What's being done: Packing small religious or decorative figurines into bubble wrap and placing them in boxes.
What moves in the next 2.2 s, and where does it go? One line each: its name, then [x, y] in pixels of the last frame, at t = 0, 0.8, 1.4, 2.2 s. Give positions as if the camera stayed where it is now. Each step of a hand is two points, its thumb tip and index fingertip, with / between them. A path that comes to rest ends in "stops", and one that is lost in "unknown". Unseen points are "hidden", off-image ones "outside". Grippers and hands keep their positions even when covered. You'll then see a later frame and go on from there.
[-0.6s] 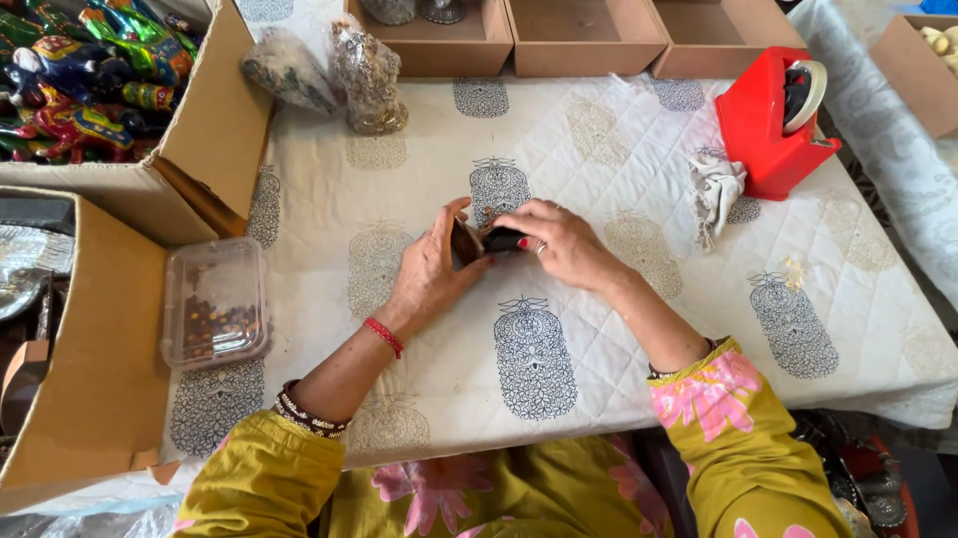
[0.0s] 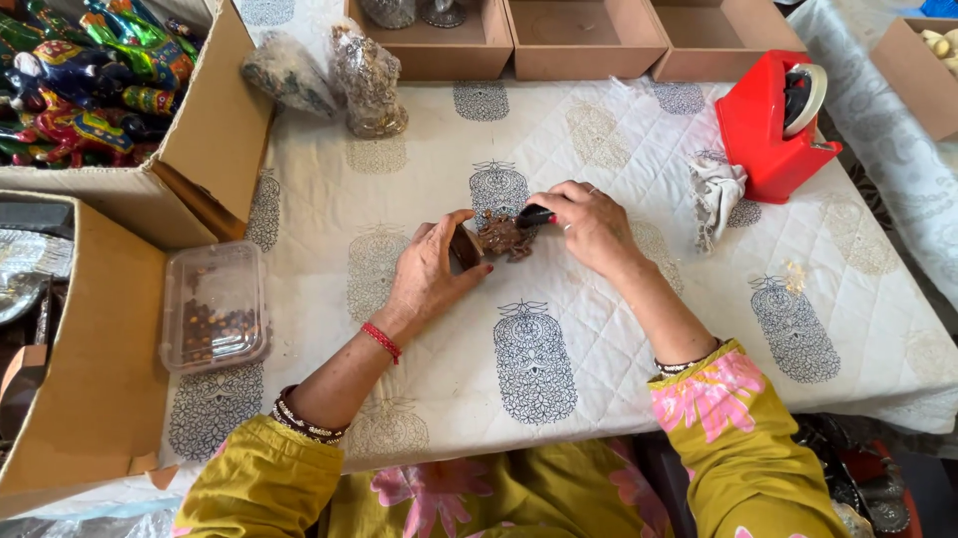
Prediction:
small brown figurine with round base: [495, 239] [503, 256] [505, 261] [496, 251]
small black brush: [533, 217] [527, 224] [505, 236] [516, 221]
right hand: [561, 220]/[528, 213] [556, 227]/[525, 210] [535, 241]/[501, 218] [536, 228]/[515, 206]

